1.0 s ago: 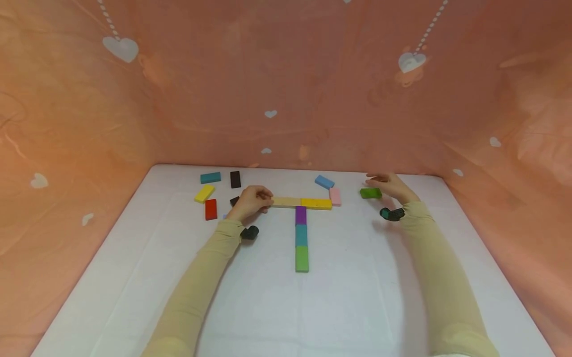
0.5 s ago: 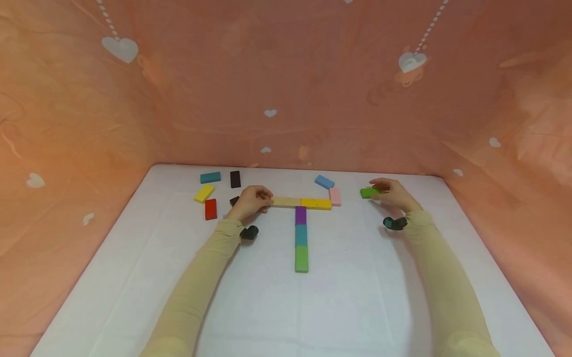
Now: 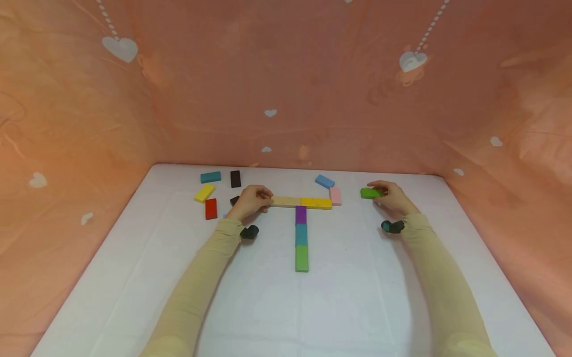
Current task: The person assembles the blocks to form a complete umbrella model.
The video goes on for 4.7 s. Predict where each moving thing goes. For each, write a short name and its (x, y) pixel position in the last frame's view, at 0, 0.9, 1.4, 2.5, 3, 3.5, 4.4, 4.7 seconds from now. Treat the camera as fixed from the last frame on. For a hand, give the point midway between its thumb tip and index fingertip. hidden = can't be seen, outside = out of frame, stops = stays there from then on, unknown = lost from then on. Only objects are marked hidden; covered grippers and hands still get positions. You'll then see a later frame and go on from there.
green rectangular block: (371, 193) (362, 184) (335, 171) (305, 170) stops
right hand: (368, 193) (355, 186) (327, 172) (300, 172) (302, 173) (302, 173) (308, 172) (308, 172)

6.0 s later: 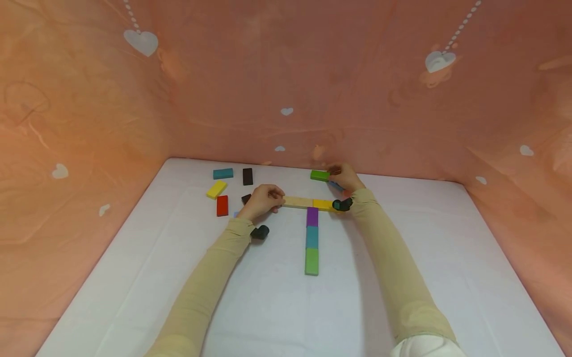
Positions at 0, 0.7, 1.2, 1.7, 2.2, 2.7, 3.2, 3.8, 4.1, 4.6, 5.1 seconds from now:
left hand: (281, 199) (281, 199) (282, 199) (282, 199) (282, 200) (282, 199) (281, 198) (261, 186) (250, 191) (249, 201) (249, 203)
right hand: (323, 174) (324, 173) (342, 171) (351, 190) (348, 195) stops

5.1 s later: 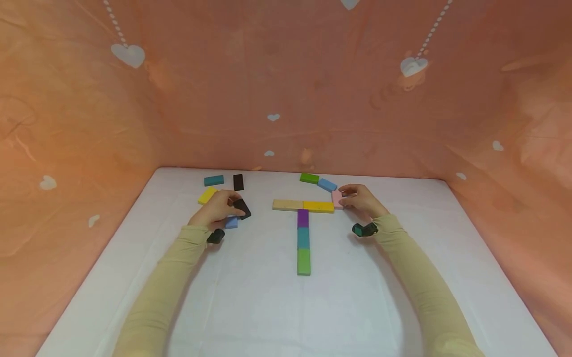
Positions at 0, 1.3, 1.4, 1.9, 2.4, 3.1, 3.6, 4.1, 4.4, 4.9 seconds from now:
black rectangular block: (242, 208) (252, 195) (253, 194) (263, 194) (266, 194) stops
left hand: (240, 207) (250, 194) (251, 192) (260, 191) (261, 192) (262, 194) (263, 194) (263, 194) (262, 193) (233, 179)

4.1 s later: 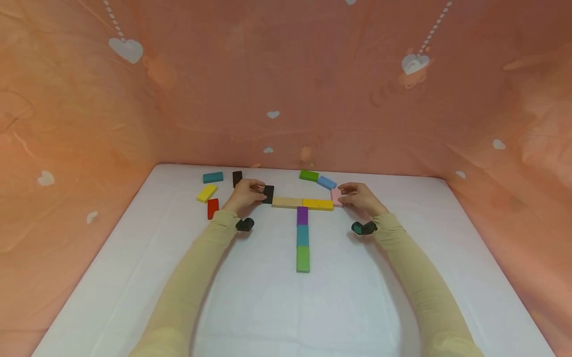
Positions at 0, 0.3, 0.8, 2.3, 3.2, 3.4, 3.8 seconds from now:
red rectangular block: (213, 208) (213, 208) (213, 208) (212, 208) (199, 211) (208, 200) (236, 184)
left hand: (262, 192) (261, 190) (232, 176) (212, 208) (197, 205) (201, 197) (226, 183)

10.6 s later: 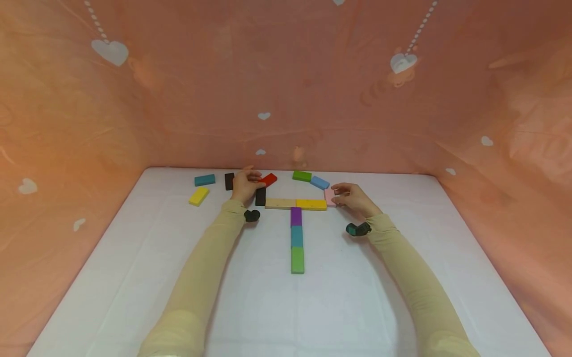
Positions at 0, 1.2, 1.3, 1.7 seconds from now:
left hand: (259, 178) (230, 169) (227, 172) (228, 179)

